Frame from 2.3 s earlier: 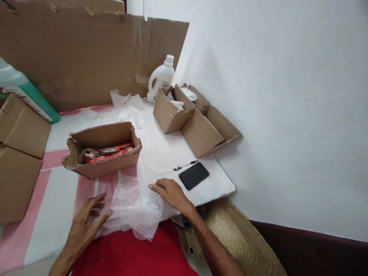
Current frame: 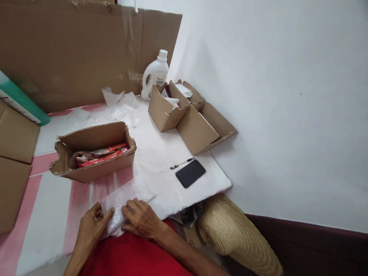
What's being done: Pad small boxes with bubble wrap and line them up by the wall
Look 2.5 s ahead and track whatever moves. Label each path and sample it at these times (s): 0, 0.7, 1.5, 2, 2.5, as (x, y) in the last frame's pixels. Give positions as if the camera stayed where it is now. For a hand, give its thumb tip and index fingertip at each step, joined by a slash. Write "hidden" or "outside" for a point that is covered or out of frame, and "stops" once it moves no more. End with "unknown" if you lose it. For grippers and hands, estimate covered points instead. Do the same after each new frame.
bubble wrap sheet: (124, 205) (143, 200) (149, 190) (146, 197) (89, 139)
left hand: (115, 208)/(104, 215) (132, 223)/(136, 212) (143, 188)/(144, 178) (142, 202)/(144, 190) (58, 139)/(58, 128)
right hand: (118, 232)/(122, 212) (148, 208)/(150, 218) (154, 193)/(155, 186) (151, 198)/(156, 197) (88, 131)/(94, 127)

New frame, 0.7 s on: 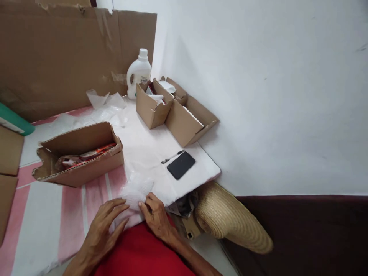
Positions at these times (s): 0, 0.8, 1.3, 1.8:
bubble wrap sheet: (135, 195) (141, 186) (136, 191) (73, 142)
left hand: (125, 220)/(128, 208) (135, 185)/(136, 176) (133, 198)/(134, 185) (37, 143)/(38, 133)
right hand: (141, 203)/(144, 213) (147, 189)/(147, 181) (141, 193)/(146, 191) (70, 133)/(76, 129)

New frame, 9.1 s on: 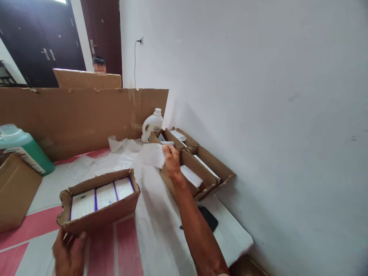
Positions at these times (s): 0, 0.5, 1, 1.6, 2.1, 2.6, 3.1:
bubble wrap sheet: (152, 156) (193, 252) (124, 265) (118, 264) (119, 251) (121, 262) (138, 256)
left hand: (83, 231)/(74, 223) (121, 250)/(151, 244) outside/(88, 269) (105, 269)/(94, 264) (123, 267)/(122, 256) (112, 261)/(103, 269) (147, 264)/(139, 262)
right hand: (164, 145)/(165, 154) (203, 203)/(206, 216) (156, 225)/(164, 235) outside (124, 272)/(115, 274) outside (151, 263)/(144, 261)

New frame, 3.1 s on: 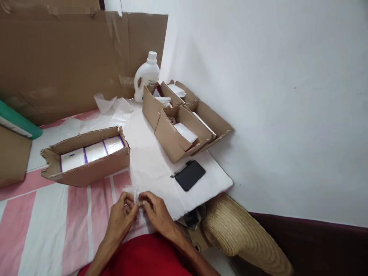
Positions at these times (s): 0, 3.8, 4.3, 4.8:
cardboard box with white and purple packs: (88, 157) (100, 185) (104, 179) (147, 131)
bubble wrap sheet: (133, 198) (148, 114) stops
left hand: (141, 202)/(135, 201) (40, 221)/(64, 196) (69, 196)/(69, 189) (120, 103)/(137, 108)
right hand: (144, 202)/(138, 200) (145, 172)/(135, 160) (139, 168)/(132, 160) unknown

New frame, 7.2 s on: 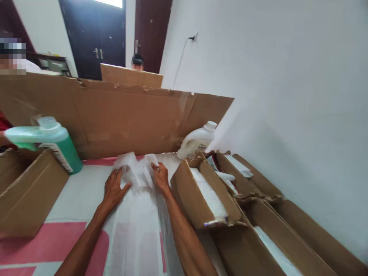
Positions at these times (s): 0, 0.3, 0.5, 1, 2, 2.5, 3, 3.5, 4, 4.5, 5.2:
cardboard box with red and yellow snack bags: (28, 192) (28, 192) (13, 190) (52, 246) (110, 241) (106, 245) stops
bubble wrap sheet: hidden (152, 174) (152, 174) (152, 174) (153, 174) (165, 173) outside outside outside outside outside
left hand: (130, 181)/(124, 169) (66, 212)/(49, 196) (12, 210)/outside outside outside outside outside outside outside outside outside
right hand: (154, 164)/(152, 167) (156, 177)/(156, 182) (153, 176)/(152, 182) (106, 198)/(97, 196) (148, 184)/(148, 186) (168, 170)/(163, 171) unknown

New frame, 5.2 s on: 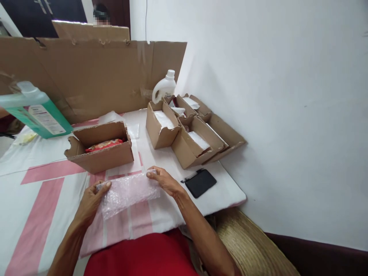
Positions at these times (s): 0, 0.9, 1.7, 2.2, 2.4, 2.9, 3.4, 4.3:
bubble wrap sheet: (130, 193) (133, 190) (115, 183) (130, 196) (131, 191) (130, 188) (128, 195) (122, 173)
left hand: (111, 183)/(108, 190) (117, 196)/(112, 203) (107, 205)/(112, 200) (127, 217)/(132, 211) (125, 207)/(125, 205) (128, 208)/(128, 198) (123, 200)/(126, 199) (112, 193)/(112, 179)
right hand: (147, 174)/(150, 175) (151, 166)/(155, 173) (151, 166)/(150, 160) (138, 215)/(132, 210) (136, 202)/(135, 199) (138, 195)/(137, 184) (136, 200)/(134, 197) (126, 167)/(129, 167)

